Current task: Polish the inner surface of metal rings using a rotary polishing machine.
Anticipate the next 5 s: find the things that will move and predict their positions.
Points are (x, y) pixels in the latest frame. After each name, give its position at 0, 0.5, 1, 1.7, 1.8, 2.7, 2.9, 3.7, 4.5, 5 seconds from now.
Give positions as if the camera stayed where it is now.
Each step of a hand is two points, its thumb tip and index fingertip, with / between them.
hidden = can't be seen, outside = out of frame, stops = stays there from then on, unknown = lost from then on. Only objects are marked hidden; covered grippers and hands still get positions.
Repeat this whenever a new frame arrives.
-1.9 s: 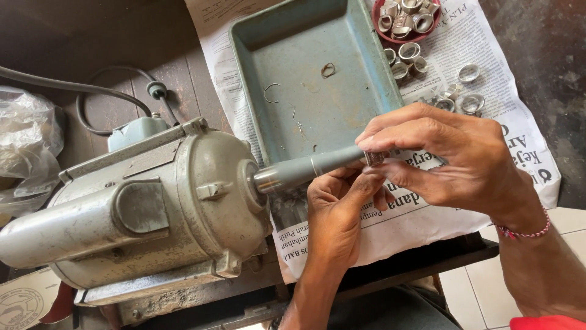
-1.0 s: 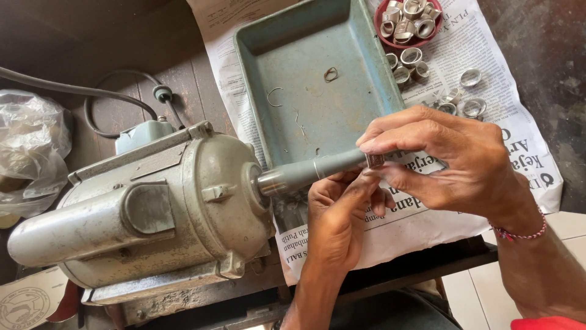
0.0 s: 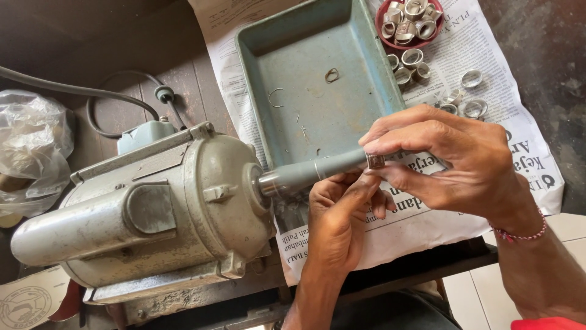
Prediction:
wide silver ring: (375, 160) (375, 162) (388, 153) (430, 146) (429, 145) (430, 140) (421, 139) (381, 154) stops
left hand: (374, 180)/(379, 169) (373, 180)/(380, 169) (373, 176)/(381, 170) (378, 173)/(389, 159) (377, 173)/(388, 159) (377, 173)/(388, 159) (377, 173)/(388, 159) (377, 175)/(384, 163) (378, 178)/(385, 167) (377, 177)/(384, 168)
right hand: (374, 167)/(377, 148) (374, 169)/(376, 149) (384, 167)/(391, 139) (424, 172)/(435, 128) (425, 169)/(437, 129) (429, 156)/(435, 122) (414, 165)/(421, 124) (383, 163)/(381, 138) (378, 166)/(376, 135) (378, 168)/(378, 136)

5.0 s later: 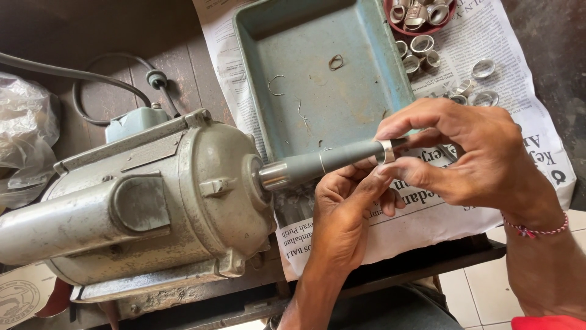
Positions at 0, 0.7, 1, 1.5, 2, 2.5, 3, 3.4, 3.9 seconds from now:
wide silver ring: (386, 151) (385, 151) (385, 152) (385, 149) (385, 146) (384, 152) (384, 148) (387, 151) (434, 120)
right hand: (387, 163)/(388, 129) (388, 162)/(385, 132) (391, 161)/(386, 132) (386, 161)/(386, 128) (386, 160)/(386, 124) (387, 161)/(388, 130) (387, 160)/(389, 126) (389, 162)/(392, 131) (417, 128)/(444, 96)

